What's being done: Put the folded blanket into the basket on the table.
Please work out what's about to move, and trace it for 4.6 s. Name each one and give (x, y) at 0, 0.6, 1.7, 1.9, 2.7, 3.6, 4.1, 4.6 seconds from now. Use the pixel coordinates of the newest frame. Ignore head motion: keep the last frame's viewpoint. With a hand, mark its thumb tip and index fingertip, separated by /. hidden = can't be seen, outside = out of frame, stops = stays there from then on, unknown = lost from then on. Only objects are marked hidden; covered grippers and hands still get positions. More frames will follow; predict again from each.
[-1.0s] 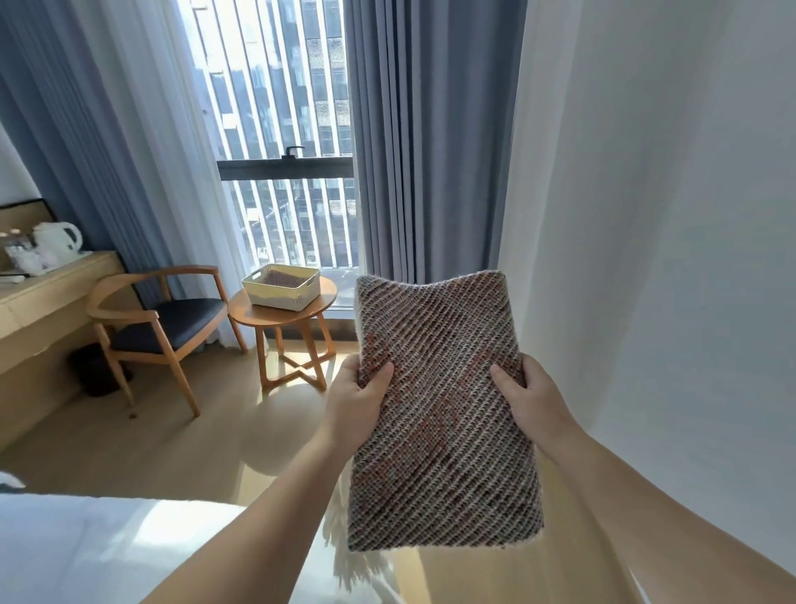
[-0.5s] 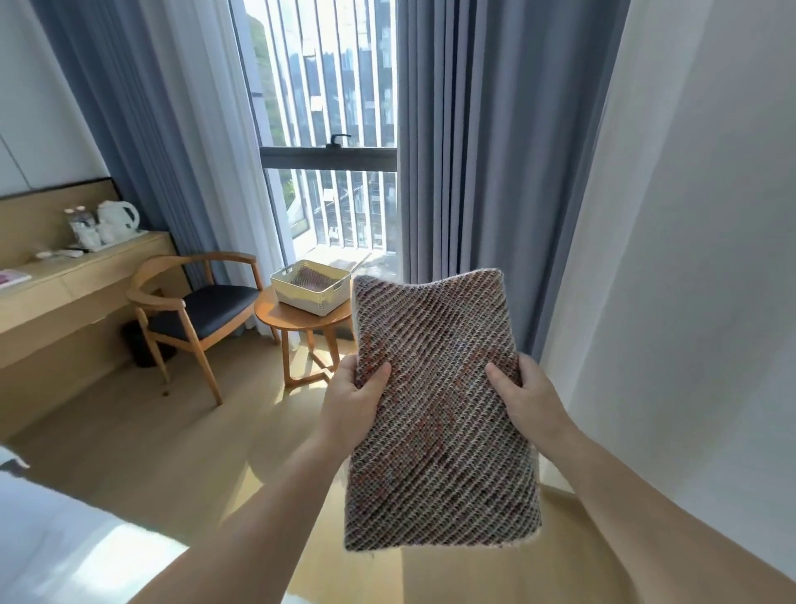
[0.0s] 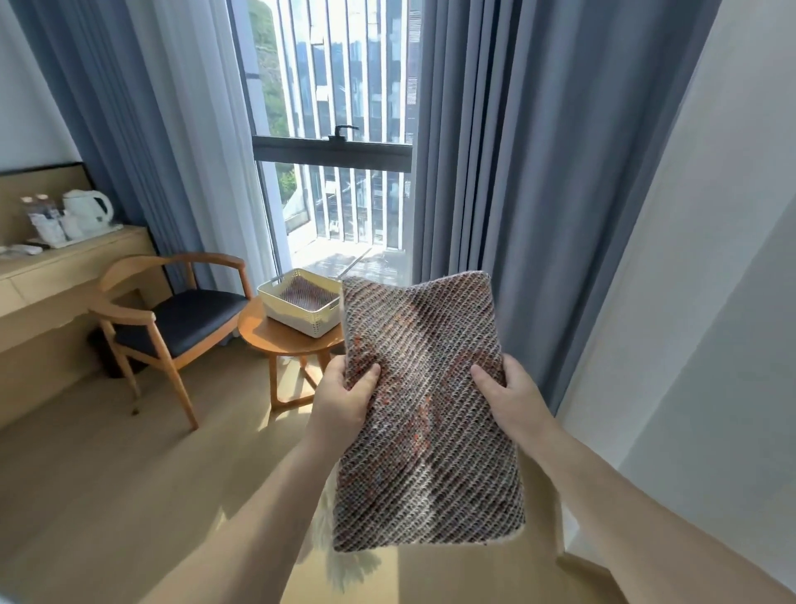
folded grey and orange knit blanket: (427, 411) (355, 330) (340, 235) (330, 225) (312, 285) (310, 305) (303, 295) (303, 295)
left hand: (377, 365)/(371, 357) (323, 297)/(317, 292) (314, 225)/(312, 223) (307, 216)/(305, 217) (286, 281)/(286, 282) (287, 286)/(272, 286) (317, 295)/(303, 295) (312, 289)/(298, 284)
right hand: (470, 362)/(473, 354) (376, 307)/(384, 292) (353, 222)/(351, 215) (342, 213)/(340, 205) (315, 264)/(316, 260) (298, 283)/(295, 275) (327, 292)/(328, 287) (329, 278)/(333, 276)

